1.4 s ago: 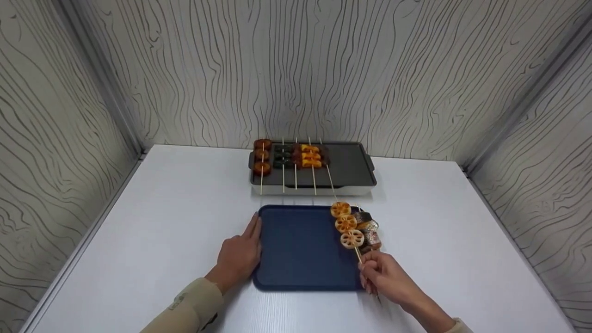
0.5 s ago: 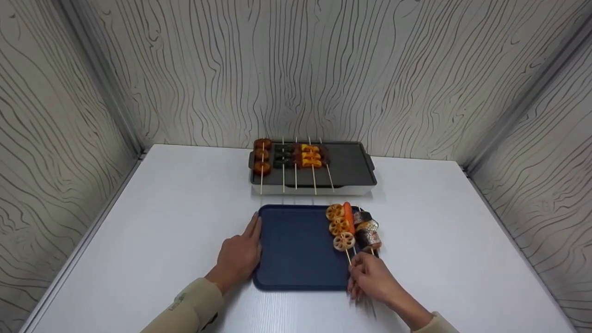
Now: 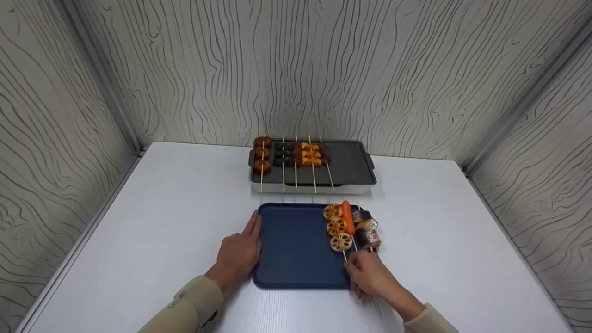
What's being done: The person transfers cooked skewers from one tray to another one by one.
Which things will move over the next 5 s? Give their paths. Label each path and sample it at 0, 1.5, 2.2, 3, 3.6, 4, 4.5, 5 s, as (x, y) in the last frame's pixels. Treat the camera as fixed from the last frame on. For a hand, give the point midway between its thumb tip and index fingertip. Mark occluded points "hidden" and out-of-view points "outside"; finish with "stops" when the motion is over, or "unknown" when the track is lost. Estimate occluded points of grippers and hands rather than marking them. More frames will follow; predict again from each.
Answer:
right hand: (351, 276) (355, 274) (371, 248) (380, 196) (354, 191) (343, 187) (342, 191) (355, 192)

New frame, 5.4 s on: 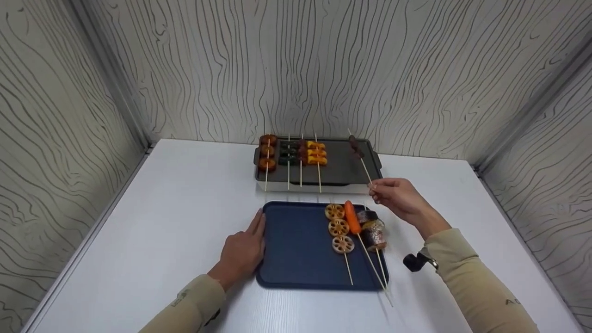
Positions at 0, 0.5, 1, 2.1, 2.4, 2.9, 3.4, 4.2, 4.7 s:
brown meat skewer: (356, 146) (372, 148) (374, 162) (347, 205) (342, 213) (332, 221) (326, 221) stops
right hand: (375, 195) (391, 200) (397, 220) (371, 269) (366, 275) (357, 282) (346, 274) (339, 284) (343, 279)

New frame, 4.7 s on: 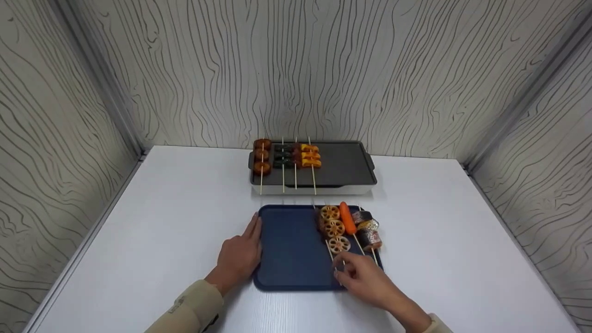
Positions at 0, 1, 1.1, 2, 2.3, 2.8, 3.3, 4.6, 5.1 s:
yellow glazed roll skewer: (311, 156) (311, 156) (311, 156) (311, 156) (311, 156) (311, 156) (311, 155) (319, 177) (314, 210)
left hand: (267, 238) (268, 238) (268, 238) (271, 230) (297, 208) (323, 200) (323, 195) (329, 231) (320, 270)
right hand: (340, 279) (387, 250) (387, 255) (385, 271) stops

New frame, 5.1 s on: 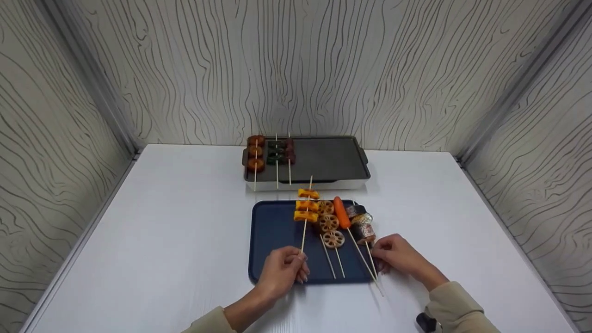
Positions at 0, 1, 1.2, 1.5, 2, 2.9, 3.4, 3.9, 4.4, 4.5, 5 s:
yellow glazed roll skewer: (307, 205) (305, 223) stops
left hand: (314, 264) (318, 286) (317, 287) (319, 285) (323, 277) (322, 277) (317, 275) (309, 238) (303, 190) (303, 184) (299, 181)

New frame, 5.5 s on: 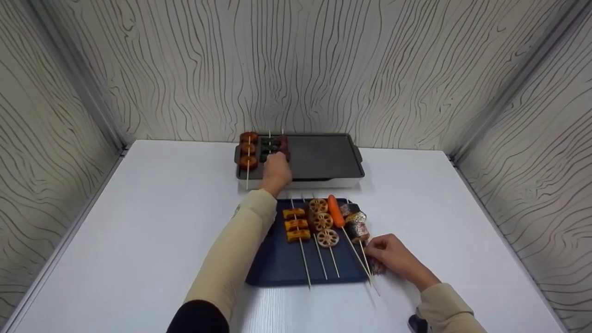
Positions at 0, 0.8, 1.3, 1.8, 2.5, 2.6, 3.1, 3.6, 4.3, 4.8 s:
red meat skewer: (284, 147) (289, 137) (292, 143) (290, 163) (286, 204) (286, 210) (280, 222) stops
left hand: (294, 178) (295, 178) (296, 186) (296, 209) (292, 254) (291, 259) (288, 268) stops

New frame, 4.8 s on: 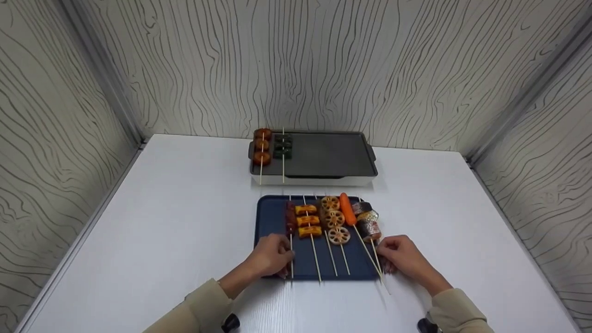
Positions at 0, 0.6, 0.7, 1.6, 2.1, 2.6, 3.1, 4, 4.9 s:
green pepper skewer: (283, 145) (283, 145) (283, 145) (283, 145) (284, 146) (283, 145) (289, 142) (293, 142) (279, 197)
left hand: (302, 260) (292, 234) (293, 226) (301, 175) (294, 170) (290, 179) (295, 177) (299, 182) (285, 241)

